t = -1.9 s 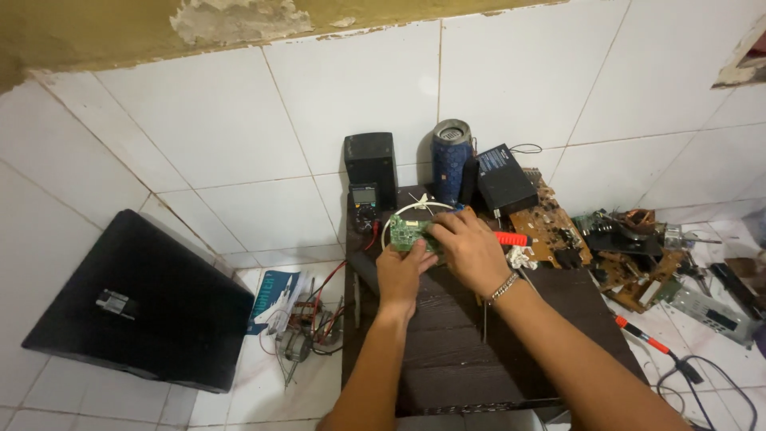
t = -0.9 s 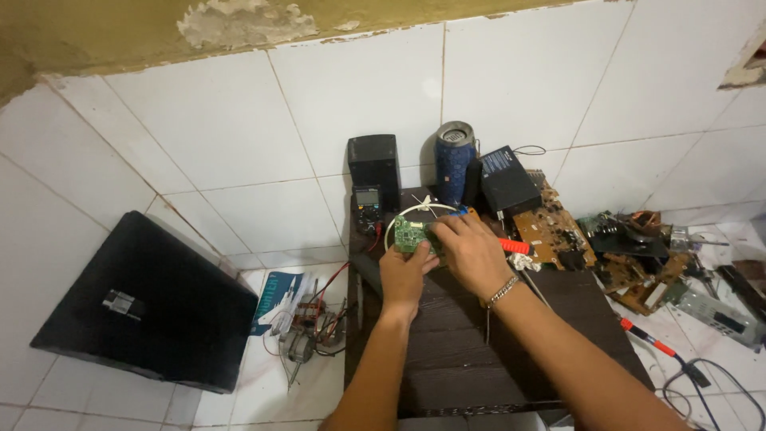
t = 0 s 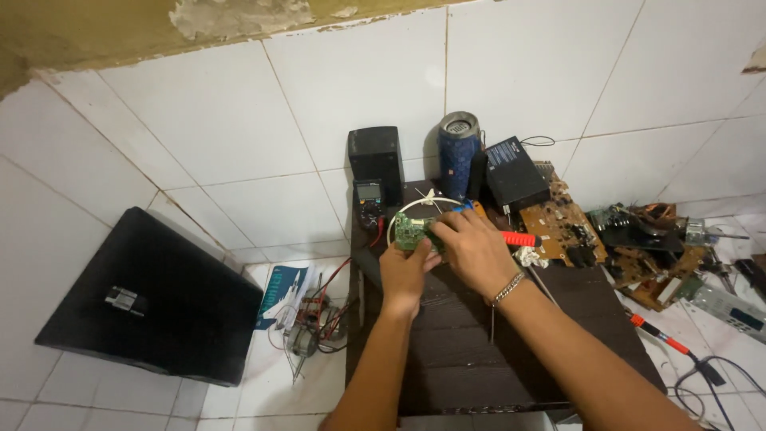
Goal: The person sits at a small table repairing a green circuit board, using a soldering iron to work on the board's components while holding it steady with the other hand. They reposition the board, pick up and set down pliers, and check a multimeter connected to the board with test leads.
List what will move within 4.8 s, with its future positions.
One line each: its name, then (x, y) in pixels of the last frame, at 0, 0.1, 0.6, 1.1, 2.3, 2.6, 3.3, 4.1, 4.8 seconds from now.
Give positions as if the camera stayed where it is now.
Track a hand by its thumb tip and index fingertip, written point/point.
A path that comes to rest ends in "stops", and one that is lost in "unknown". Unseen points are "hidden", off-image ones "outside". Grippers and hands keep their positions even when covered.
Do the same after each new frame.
green circuit board: (416, 233) (416, 233) (417, 233) (421, 229) (419, 233) (420, 232) (421, 232) (448, 251) (448, 260)
red utility knife: (509, 238) (507, 239) (509, 240) (510, 238) (504, 235) (503, 234) (502, 235) (520, 276) (520, 276)
left hand: (428, 239)/(426, 238) (429, 239)/(426, 237) (431, 236)/(428, 236) (434, 235)/(434, 231) (433, 236)/(426, 232) (434, 237)/(433, 235) (440, 233)/(436, 234) (438, 263)/(429, 264) (439, 273)/(448, 283)
right hand: (445, 235)/(435, 232) (444, 235)/(434, 232) (446, 234)/(436, 230) (445, 238)/(441, 225) (443, 230)/(438, 230) (442, 237)/(438, 227) (443, 231)/(437, 231) (510, 214)/(513, 207) (452, 218)/(449, 201)

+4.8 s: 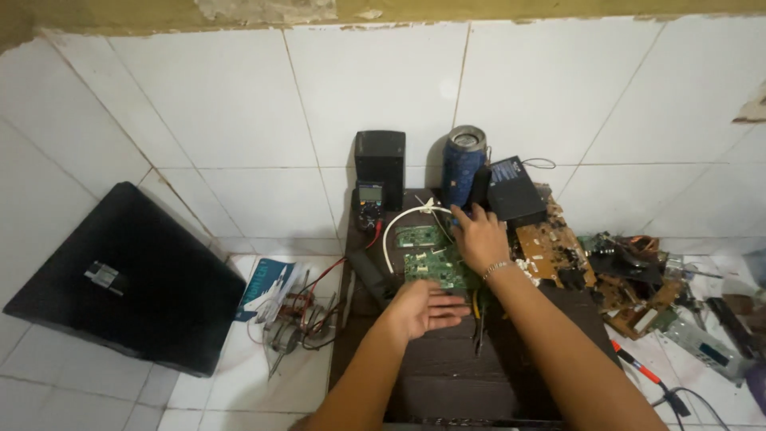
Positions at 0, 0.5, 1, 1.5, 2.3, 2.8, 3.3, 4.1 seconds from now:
blue solder wire spool: (456, 220) (447, 219) (439, 255) (446, 263) (410, 257) (410, 271) (404, 285) hidden
orange soldering iron: (628, 358) (628, 358) (628, 358) (628, 358) (628, 358) (712, 385) (706, 221) (508, 254)
left hand: (439, 284)/(445, 295) (418, 247)/(430, 249) (444, 243)/(438, 243) (450, 256)/(437, 251) (396, 236)/(400, 239) (400, 247)/(405, 253) (403, 259)/(403, 263) (418, 279)/(419, 281)
right hand: (456, 231)/(454, 213) (453, 223)/(459, 220) (462, 244)/(460, 232) (458, 237)/(459, 238) (652, 375)/(638, 377) (696, 355)/(676, 359) (710, 252)/(718, 226) (502, 246)/(501, 246)

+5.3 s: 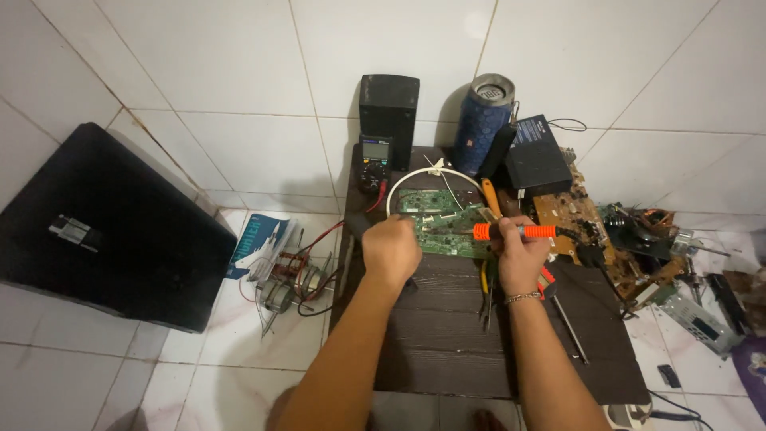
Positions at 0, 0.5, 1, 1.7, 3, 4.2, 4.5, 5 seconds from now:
left hand: (402, 237)/(407, 240) (409, 238)/(410, 239) (409, 238)/(411, 236) (408, 235)/(411, 234) (403, 236)/(409, 229) (406, 235)/(410, 232) (406, 235)/(410, 231) (403, 232)/(399, 226)

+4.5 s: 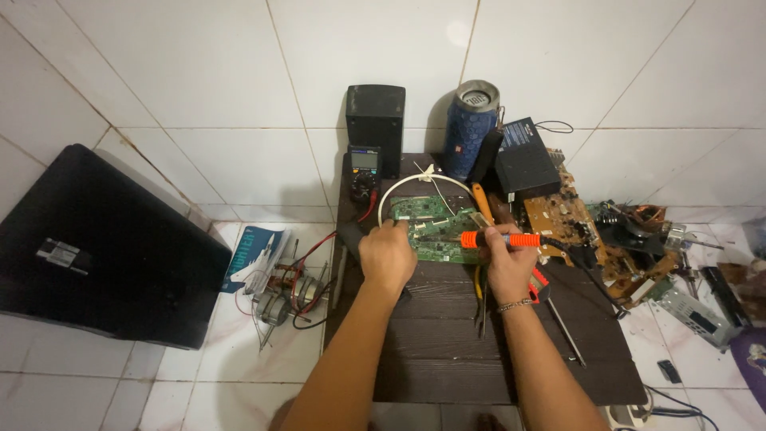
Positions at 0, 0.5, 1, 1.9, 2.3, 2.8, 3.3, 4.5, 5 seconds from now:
left hand: (399, 243)/(403, 238) (395, 240)/(392, 234) (395, 241)/(391, 236) (392, 235)/(385, 234) (397, 240)/(393, 232) (401, 242)/(402, 233) (397, 237)/(401, 232) (394, 241)/(395, 234) (394, 240)/(395, 232)

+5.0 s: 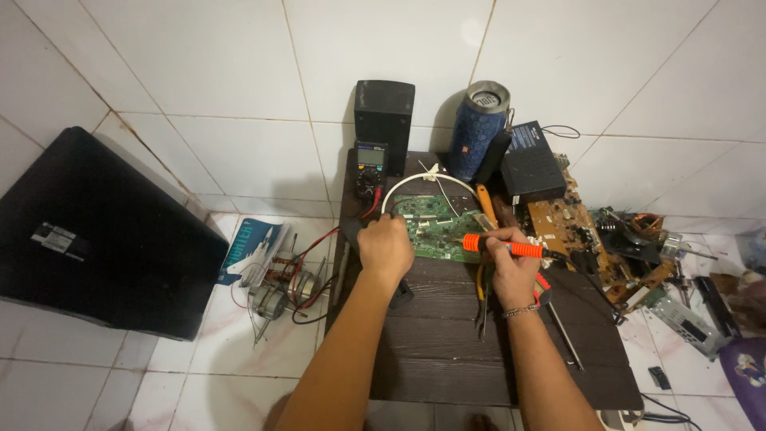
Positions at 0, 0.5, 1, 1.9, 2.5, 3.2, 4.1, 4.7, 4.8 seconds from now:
blue solder wire spool: hidden hidden hidden (417, 303) (433, 308) (427, 300) (412, 263) stops
orange soldering iron: (496, 245) (496, 245) (517, 245) (566, 282) (478, 303) (488, 270) (510, 250) (504, 250) (504, 251)
left hand: (397, 238)/(398, 230) (399, 239)/(398, 231) (399, 233)/(394, 224) (431, 291)/(425, 289) (445, 299)/(442, 300) (449, 306)/(430, 289) (419, 262)/(416, 251) stops
right hand: (488, 239)/(483, 234) (490, 239)/(486, 235) (518, 239)/(515, 235) (542, 280)/(544, 265) (461, 304)/(459, 288) (480, 267)/(478, 249) (502, 238)/(498, 245) stops

